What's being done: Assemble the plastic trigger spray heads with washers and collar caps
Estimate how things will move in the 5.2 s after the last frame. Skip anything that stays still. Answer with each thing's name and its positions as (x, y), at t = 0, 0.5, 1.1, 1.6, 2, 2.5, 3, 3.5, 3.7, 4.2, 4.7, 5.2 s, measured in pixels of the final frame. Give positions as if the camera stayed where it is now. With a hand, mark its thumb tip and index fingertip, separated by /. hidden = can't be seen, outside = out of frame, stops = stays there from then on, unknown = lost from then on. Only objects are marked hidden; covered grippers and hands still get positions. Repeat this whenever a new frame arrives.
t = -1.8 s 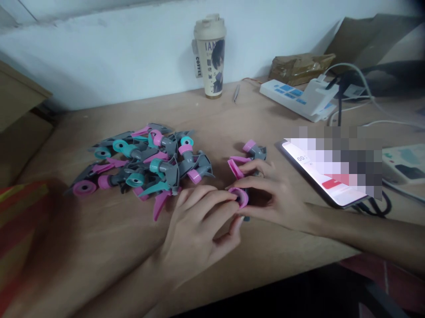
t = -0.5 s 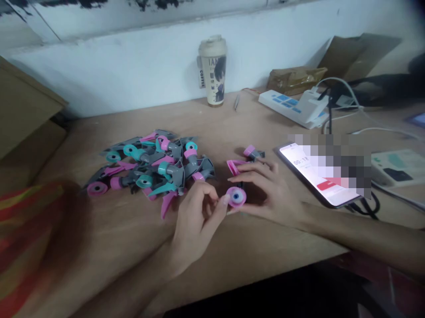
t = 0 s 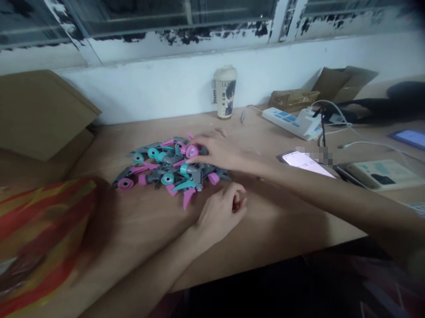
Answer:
pink and grey trigger spray head: (265, 160) (265, 163) (254, 167) (247, 183) (248, 196) (262, 221) (263, 222) (258, 208) (259, 209) (259, 206) stops
left hand: (239, 202)/(243, 198) (238, 199)/(243, 198) (237, 194)/(241, 190) (234, 186)/(236, 179) (239, 191)/(245, 184) (260, 222)/(263, 217) (253, 223)/(255, 217) (245, 212)/(253, 205) (244, 213)/(253, 206) (243, 212)/(253, 203) (245, 202)/(251, 197) (248, 210)/(252, 203)
right hand: (188, 162)/(190, 147) (258, 173)/(253, 156) (247, 174)/(249, 166) (239, 186)/(233, 177) (243, 206)/(240, 193) (254, 232)/(260, 217) (254, 233)/(255, 218) (251, 219)/(251, 208) (253, 221)/(253, 209) (250, 215)/(253, 207) (247, 215)/(255, 203) (247, 217)/(256, 205)

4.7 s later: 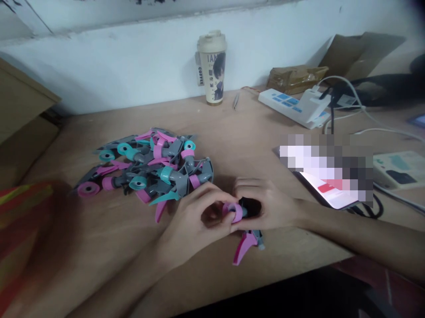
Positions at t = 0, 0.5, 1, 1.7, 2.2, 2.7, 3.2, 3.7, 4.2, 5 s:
pink and grey trigger spray head: (244, 221) (246, 222) (250, 220) (242, 207) (243, 201) (242, 206) (240, 197) (241, 205) stops
white ring washer: hidden hidden hidden hidden (211, 183) (226, 197) (207, 179) (231, 199) stops
left hand: (229, 215)/(236, 208) (233, 224)/(238, 215) (228, 213)/(243, 207) (220, 204)/(225, 209) (204, 194)/(208, 197) (225, 199)/(225, 205) (205, 184)/(208, 176) (223, 200)/(226, 198) (228, 204)/(225, 201) (225, 205)/(230, 202)
right hand: (231, 232)/(242, 214) (231, 233)/(243, 216) (234, 228)/(247, 209) (232, 208)/(236, 196) (230, 211)/(227, 191) (229, 215)/(224, 193) (231, 207)/(225, 183) (233, 217)/(221, 192) stops

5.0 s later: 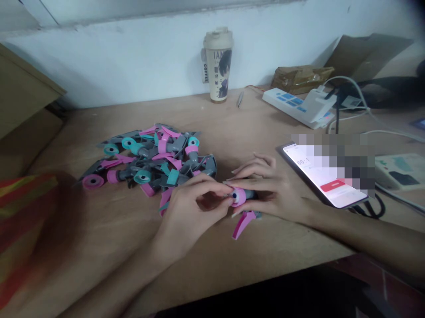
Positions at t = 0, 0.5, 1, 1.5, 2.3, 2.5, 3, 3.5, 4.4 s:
pink and grey trigger spray head: (246, 202) (247, 204) (245, 193) (242, 175) hidden hidden hidden hidden hidden
white ring washer: (234, 196) (236, 191) (238, 186) (232, 167) hidden hidden hidden hidden hidden
pile of pink, teal and grey spray heads: (152, 162) (152, 162) (152, 162) (152, 162) (157, 164) (162, 161) (195, 141) (202, 130) (209, 125)
left hand: (229, 200)/(234, 196) (228, 202)/(232, 201) (229, 200)/(234, 199) (221, 192)/(227, 186) (118, 156)/(108, 143) (140, 148)/(124, 135) (184, 128)/(170, 122) (187, 147)/(176, 126) (217, 156)/(195, 128)
right hand: (236, 213)/(227, 189) (235, 216)/(229, 192) (235, 203)/(230, 180) (232, 177)/(227, 162) (170, 202)/(177, 147) (177, 194)/(179, 148) (215, 152)/(212, 125) (234, 138)/(231, 111) (229, 139)/(228, 114)

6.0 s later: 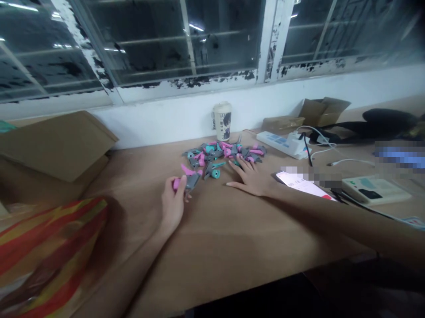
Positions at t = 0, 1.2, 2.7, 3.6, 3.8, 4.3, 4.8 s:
pink and grey trigger spray head: (188, 180) (182, 180) (230, 203) (228, 200) stops
white ring washer: hidden hidden hidden hidden hidden (202, 189) (213, 196)
left hand: (185, 179)/(184, 182) (176, 177)/(179, 180) (224, 208)/(223, 208) (215, 205)/(217, 205) (213, 205)/(216, 207) (198, 191)/(199, 196) (210, 197)/(209, 205)
right hand: (229, 185)/(229, 162) (184, 163)/(182, 157) (224, 198)/(226, 203) (224, 197)/(226, 197) (222, 196)/(225, 198) (224, 203)/(221, 183) (221, 208)/(216, 195)

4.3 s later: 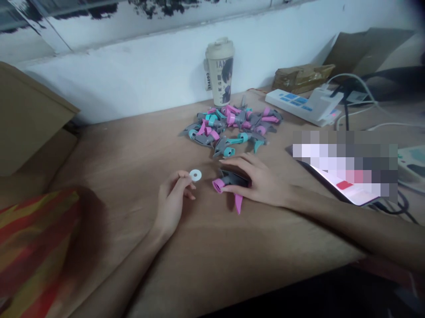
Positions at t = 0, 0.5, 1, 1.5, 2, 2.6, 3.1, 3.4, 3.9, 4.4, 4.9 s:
pink and grey trigger spray head: (231, 185) (231, 190) (230, 195) (231, 201) (231, 202) (231, 203) (231, 203) (230, 206) (231, 199) (230, 195) (227, 195)
white ring washer: (195, 175) (210, 184) (210, 184) (217, 198) (220, 198) (221, 196) hidden hidden hidden (222, 190) (218, 189)
left hand: (190, 177)/(192, 184) (206, 186)/(206, 197) (202, 185)/(204, 196) (214, 195)/(207, 206) (215, 201)/(212, 199) (217, 201)/(217, 197) (217, 200)/(220, 203) (216, 197)/(220, 201) (215, 202)/(222, 198) (214, 198)/(221, 203) (201, 193)/(212, 200)
right hand: (226, 192)/(221, 166) (222, 200)/(214, 183) (222, 202)/(213, 191) (223, 216)/(215, 194) (224, 214)/(217, 194) (222, 210)/(217, 193) (222, 210)/(219, 195) (221, 213)/(220, 196) (222, 207)/(221, 192) (223, 206)/(221, 187) (219, 205)/(219, 187)

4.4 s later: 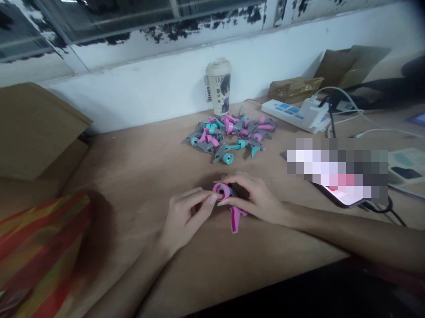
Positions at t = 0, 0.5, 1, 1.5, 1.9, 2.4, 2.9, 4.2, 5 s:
pink and grey trigger spray head: (229, 197) (227, 196) (167, 162) (155, 169) stops
pink and grey trigger spray head: hidden hidden hidden hidden hidden (203, 141) (234, 185) (230, 199) (234, 194)
left hand: (214, 198)/(220, 203) (202, 194)/(212, 200) (209, 195)/(207, 203) (211, 196)/(209, 203) (212, 194)/(208, 202) (212, 195)/(208, 202) (221, 199)/(217, 194) (233, 212)/(232, 205) (234, 207)/(237, 202)
right hand: (222, 205)/(220, 189) (218, 205)/(219, 189) (149, 163)/(162, 158) (198, 149)/(207, 145) (201, 148)/(216, 147) (205, 144)/(209, 147) (244, 194)/(233, 194) (235, 212)/(231, 206) (237, 207)/(229, 203)

